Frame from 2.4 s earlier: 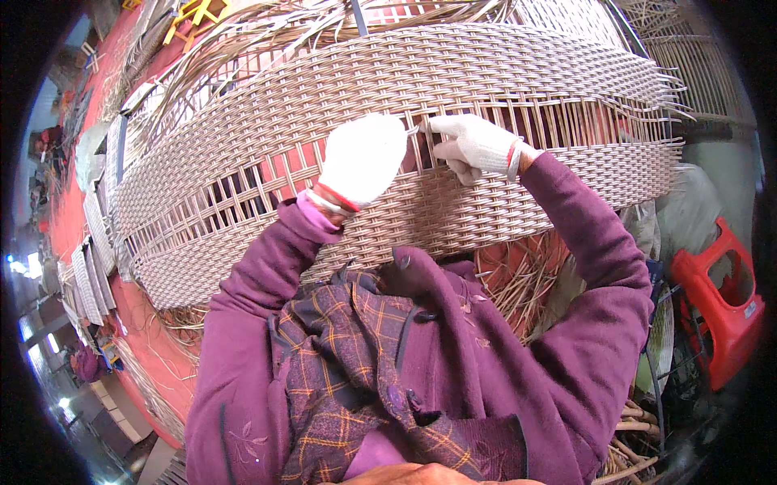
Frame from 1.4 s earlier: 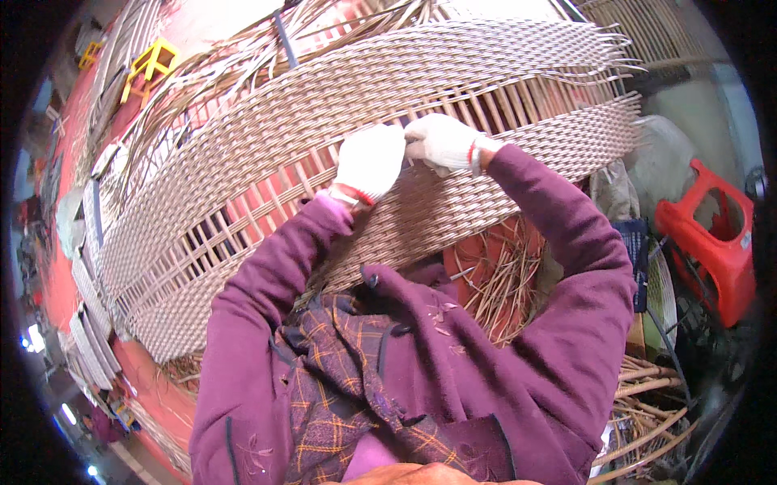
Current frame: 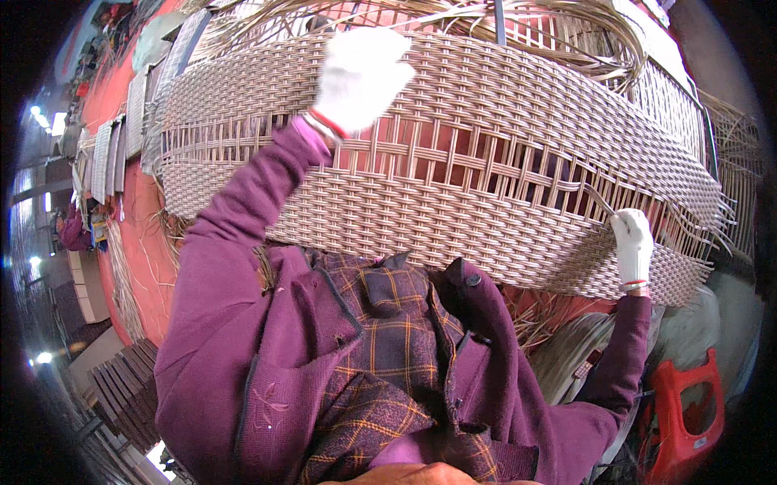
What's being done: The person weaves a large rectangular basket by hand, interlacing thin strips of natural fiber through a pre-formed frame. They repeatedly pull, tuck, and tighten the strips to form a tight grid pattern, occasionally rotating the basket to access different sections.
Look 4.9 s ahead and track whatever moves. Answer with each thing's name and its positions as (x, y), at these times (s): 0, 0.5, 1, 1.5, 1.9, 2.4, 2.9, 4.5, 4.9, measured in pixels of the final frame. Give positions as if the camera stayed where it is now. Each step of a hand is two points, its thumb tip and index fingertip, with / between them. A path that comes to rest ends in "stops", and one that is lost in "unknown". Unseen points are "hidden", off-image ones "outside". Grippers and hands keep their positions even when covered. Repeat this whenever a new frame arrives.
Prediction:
thin tan weaving strip: (595, 196) (604, 194) (564, 190) (567, 203) (579, 195) (552, 182) (568, 199) (602, 205) (607, 200)
left hand: (407, 70)/(405, 53) (378, 31)/(385, 26) (320, 25)/(310, 31) (569, 191)/(574, 177) (568, 193)/(560, 185) (537, 193)/(534, 187) (564, 196)/(565, 181) (591, 220)/(589, 214) (600, 209)/(593, 208)
right hand: (618, 221)/(620, 220) (612, 212)/(611, 217) (574, 201)/(570, 203) (574, 211)/(575, 210) (593, 205)/(591, 196) (565, 194)/(555, 185) (571, 199)/(570, 210) (610, 217)/(598, 208) (603, 208)/(594, 207)

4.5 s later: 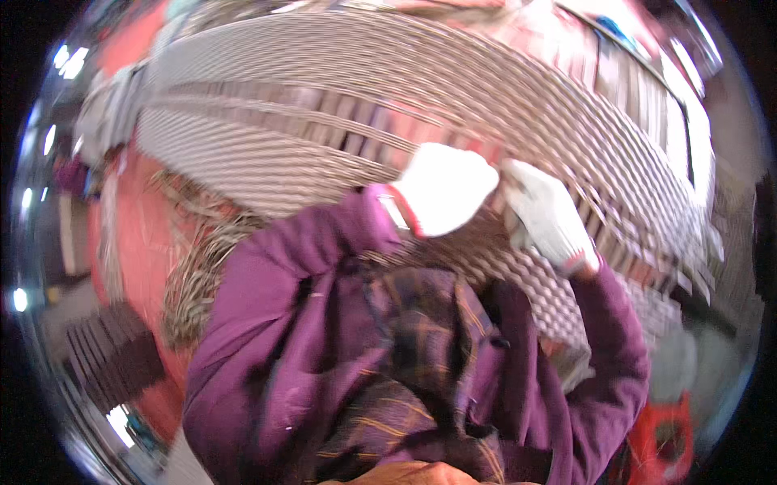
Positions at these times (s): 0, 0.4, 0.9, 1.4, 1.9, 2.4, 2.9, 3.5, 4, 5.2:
thin tan weaving strip: (499, 173) (508, 168) (530, 188) (525, 183) (576, 206) (559, 193) (604, 207) (618, 221) (605, 230) (622, 234)
left hand: (478, 192)/(478, 185) (497, 181)/(489, 179) (513, 187)/(526, 179) (515, 190)/(513, 183) (557, 215)/(561, 209) (551, 195)/(552, 189) (588, 211)/(590, 202) (608, 223)/(614, 210) (591, 234)/(582, 226) (618, 237)/(608, 228)
right hand: (507, 189)/(497, 180) (498, 177)/(491, 178) (534, 194)/(533, 221) (526, 204)/(527, 165) (583, 225)/(579, 193) (556, 206)/(564, 167) (616, 231)/(622, 213) (628, 225)/(631, 206) (606, 245)/(617, 212) (630, 243)/(624, 239)

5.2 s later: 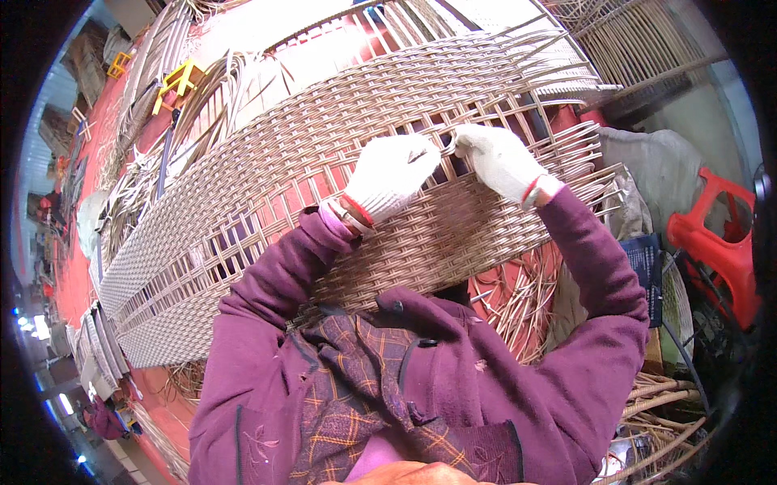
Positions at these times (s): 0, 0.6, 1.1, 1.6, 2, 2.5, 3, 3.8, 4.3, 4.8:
thin tan weaving strip: (447, 148) (455, 139) (452, 136) (499, 123) (491, 128) (482, 130) (541, 109) (502, 110) (534, 108) (575, 110)
left hand: (435, 157)/(427, 159) (449, 144)/(441, 147) (444, 145)/(445, 143) (481, 127)/(477, 129) (487, 135)/(478, 134) (466, 163)/(473, 151) (521, 121)/(516, 117) (480, 159)/(491, 137) (423, 236)/(436, 223) (413, 238)/(426, 221)
right hand: (467, 144)/(459, 148) (464, 140)/(444, 116) (451, 138)/(438, 116) (522, 108)/(518, 91) (490, 130)/(475, 101) (498, 103)/(497, 98) (567, 98)/(570, 77) (515, 102)/(517, 94) (551, 90)/(552, 89) (603, 93)/(611, 81)

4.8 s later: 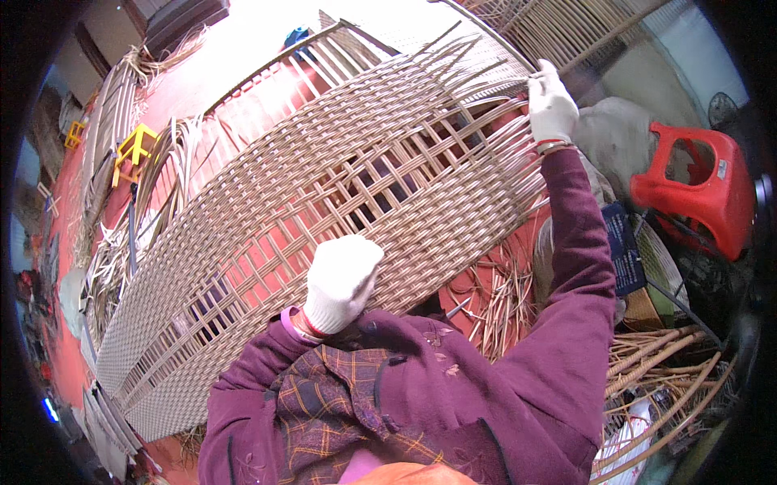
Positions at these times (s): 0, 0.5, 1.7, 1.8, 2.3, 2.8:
thin tan weaving strip: (507, 107) (496, 114) (310, 236) (302, 239) (247, 279) (236, 292)
left hand: (373, 270)/(380, 252) (352, 277)/(359, 263) (222, 315)/(218, 303) (202, 324)/(199, 315) (192, 342)/(190, 328) (171, 365)/(167, 354)
right hand: (532, 82)/(538, 69) (498, 119)/(503, 121) (521, 101)/(519, 105) (524, 104)/(519, 109) stops

